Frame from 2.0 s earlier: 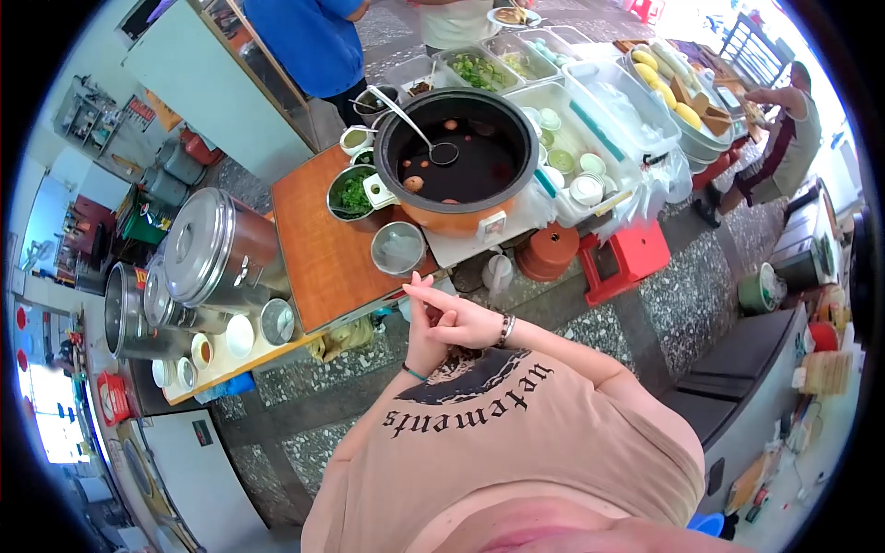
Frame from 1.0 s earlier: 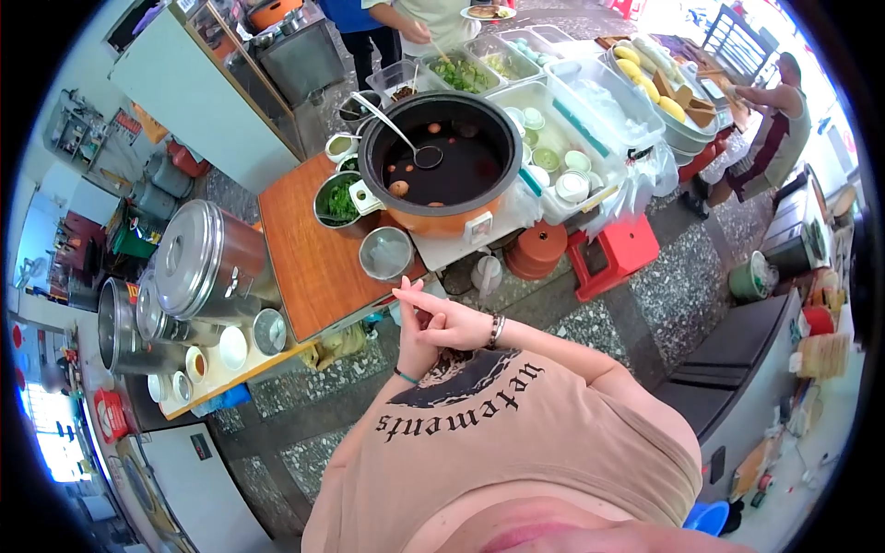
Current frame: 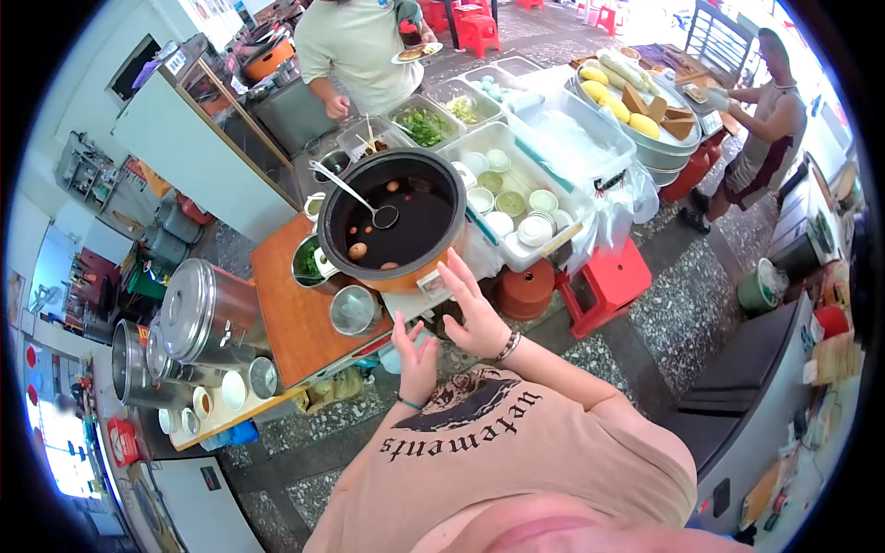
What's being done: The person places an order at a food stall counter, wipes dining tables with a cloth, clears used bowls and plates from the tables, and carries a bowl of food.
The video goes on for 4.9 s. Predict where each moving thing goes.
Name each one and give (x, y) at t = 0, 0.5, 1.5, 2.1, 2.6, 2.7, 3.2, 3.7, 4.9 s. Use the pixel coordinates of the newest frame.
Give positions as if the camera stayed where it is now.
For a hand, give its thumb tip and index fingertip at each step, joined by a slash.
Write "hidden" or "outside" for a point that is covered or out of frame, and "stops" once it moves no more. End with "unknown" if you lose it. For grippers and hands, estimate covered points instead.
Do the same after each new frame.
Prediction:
left hand: (433, 343)/(399, 314) (381, 353)/(352, 331) (253, 550)/(246, 546) outside (183, 549)/(183, 549) (174, 538)/(173, 536) (140, 481)/(140, 478) (128, 446)/(128, 442) (142, 468)/(142, 463)
right hand: (450, 316)/(439, 270) (395, 355)/(390, 347) (254, 539)/(245, 533) (200, 518)/(197, 515) (175, 528)/(172, 525) (169, 511)/(167, 507) (138, 471)/(141, 471) (94, 404)/(98, 402) (88, 382)/(89, 375)

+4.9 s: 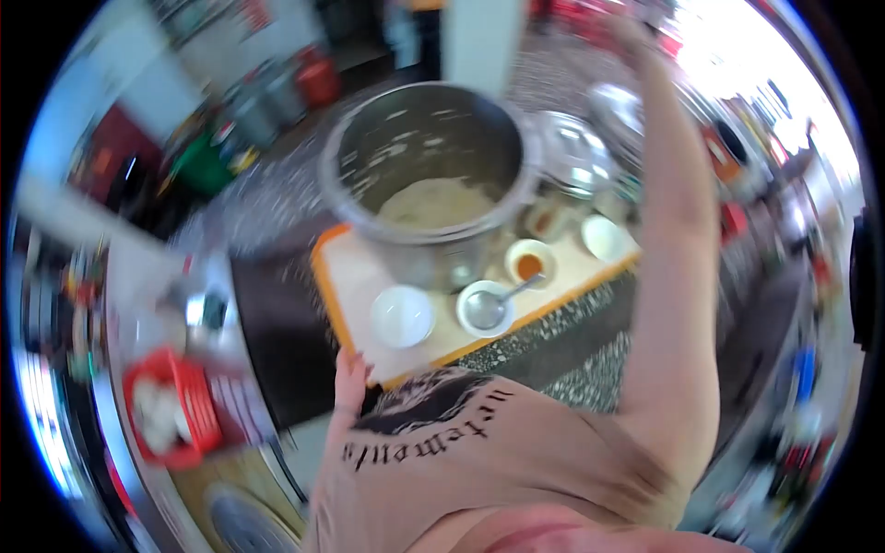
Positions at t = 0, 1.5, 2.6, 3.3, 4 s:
teal striped cloth: (212, 311) (203, 294) (287, 96) (444, 21) (568, 3)
left hand: (362, 362)/(352, 348) (239, 411)/(240, 407) (235, 171)/(236, 170) (422, 59)/(430, 61) (559, 29)/(566, 31)
right hand: (590, 18)/(583, 16) (244, 290)/(243, 289) (298, 121)/(310, 127) (448, 50)/(457, 54) (569, 28)/(570, 27)

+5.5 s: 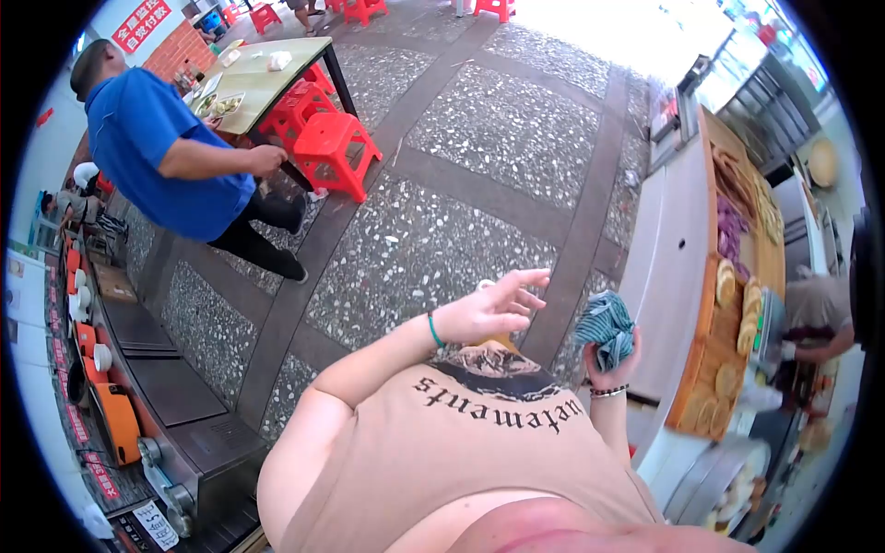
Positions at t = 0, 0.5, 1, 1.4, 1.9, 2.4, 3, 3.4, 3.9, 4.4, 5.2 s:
teal striped cloth: (606, 328) (481, 23) outside outside outside outside outside outside stops
left hand: (523, 327)/(543, 282) (428, 50)/(416, 51) outside outside outside outside outside outside outside outside outside
right hand: (630, 325)/(608, 311) (498, 41)/(481, 43) (549, 1)/(538, 1) outside outside outside outside outside outside outside outside

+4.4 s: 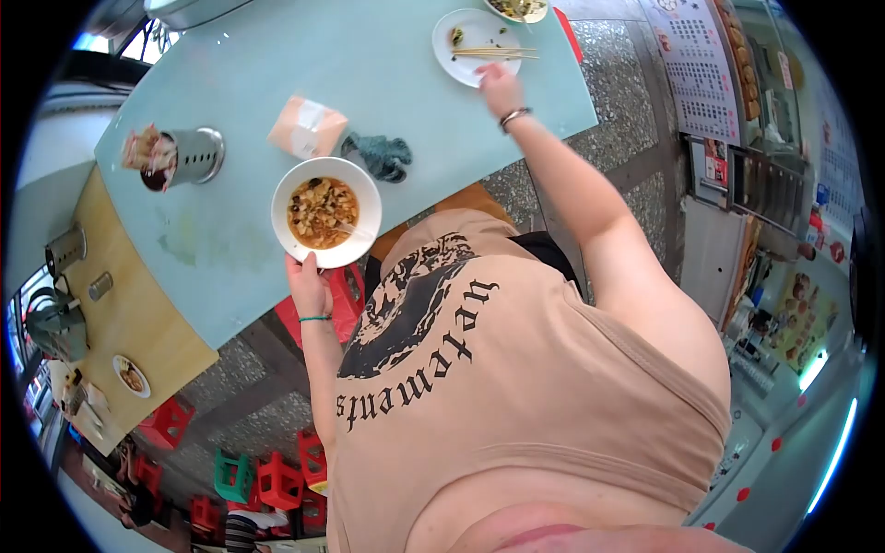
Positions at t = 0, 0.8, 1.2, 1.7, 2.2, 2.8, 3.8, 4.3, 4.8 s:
white bowl of reddish soup: (325, 212) (404, 158) (422, 130) (449, 92) (449, 92) (449, 92) (449, 92) (407, 143) (385, 172)
white bowl with green herb leftovers: (517, 7) (486, 24) (426, 125) (402, 125) (405, 81) (369, 76) (340, 79) (317, 113) (317, 113)
metal spoon: hidden (508, 37) (453, 138) (424, 120) (407, 91) (440, 84) (431, 113) (463, 53) (452, 65)
left hand: (311, 253)/(302, 238) (371, 200)/(352, 193) (399, 152)/(400, 139) (386, 152)/(372, 138) (373, 103)/(360, 72) (337, 104)/(321, 86) (338, 129)/(331, 133) (391, 189)/(381, 185) (364, 211)/(358, 202)
right hand: (482, 71)/(477, 74) (525, 33)/(516, 32) (462, 105)/(453, 109) (450, 130)/(443, 124) (439, 95)/(433, 101) (468, 92)/(462, 96) (461, 122)/(466, 122) (484, 62)/(484, 59) (481, 72)/(479, 67)

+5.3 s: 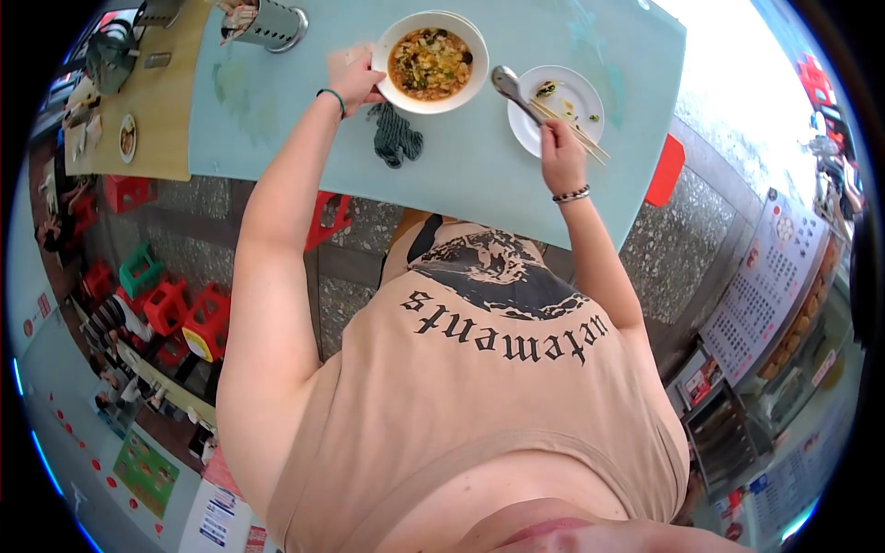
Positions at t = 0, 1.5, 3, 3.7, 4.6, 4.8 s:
white bowl of reddish soup: (430, 62) (293, 77) stops
metal spoon: (517, 97) (322, 88) stops
round white plate: (556, 112) (493, 84) (598, 171) (566, 147) (413, 158) (402, 149)
pair of wooden chopsticks: (570, 131) hidden (669, 157) (593, 129) (465, 106) (511, 84)
left hand: (386, 74)/(392, 63) (453, 97)/(451, 89) (570, 201)/(568, 191) (555, 172)/(551, 165) (383, 185)/(376, 173) (339, 136)/(324, 124)
right hand: (542, 130)/(544, 126) (554, 137)/(549, 137) (674, 168)/(672, 166) (602, 128)/(600, 128) (507, 140)/(507, 139) (534, 130)/(530, 132)

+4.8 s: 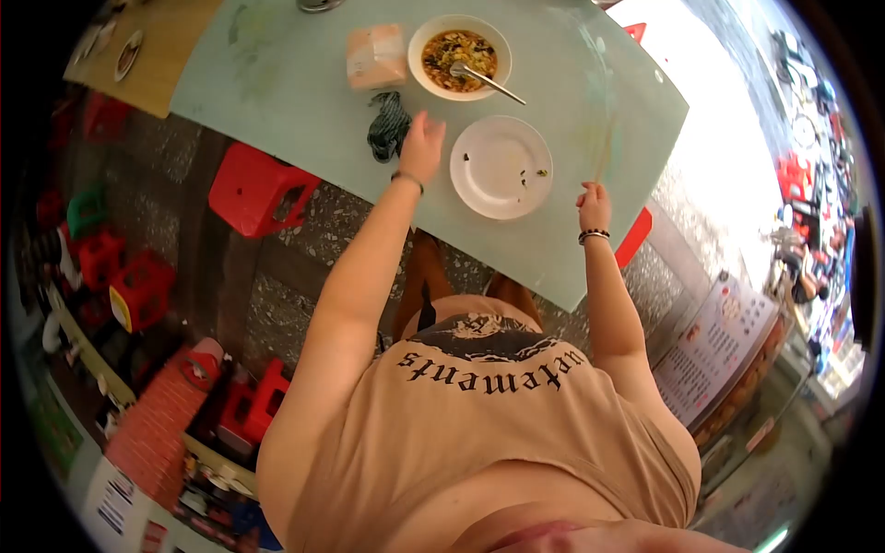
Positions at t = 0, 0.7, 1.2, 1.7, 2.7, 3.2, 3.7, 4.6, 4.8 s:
teal striped cloth: (387, 126) (387, 126) (387, 126) (387, 126) (311, 138) (283, 81) (197, 166) (105, 79) (105, 63)
white bowl of reddish soup: (459, 58) (472, 62) (494, 146) (513, 174) (513, 181) (513, 181) (513, 181) hidden hidden
white bowl with green herb leftovers: hidden (459, 67) (484, 115) (507, 164) (502, 182) hidden hidden hidden hidden
metal spoon: (485, 82) (487, 96) (505, 185) (512, 208) (523, 217) hidden hidden hidden hidden
pair of wooden chopsticks: (604, 149) (643, 225) hidden hidden hidden hidden hidden hidden hidden
left hand: (446, 130)/(428, 114) (415, 87)/(415, 72) (420, 171)/(415, 151) (462, 180)/(458, 166) (297, 315)/(293, 308) (223, 335)/(222, 332) (123, 268)/(123, 264) (66, 180)/(66, 179) (63, 154)/(63, 152)
right hand: (591, 187)/(583, 188) (627, 233)/(620, 232) (584, 177)/(581, 182) (634, 221)/(642, 209) (325, 165)/(312, 141) (298, 99)/(294, 84) (205, 171)/(209, 162) (108, 81)/(112, 74) (108, 66)/(111, 59)

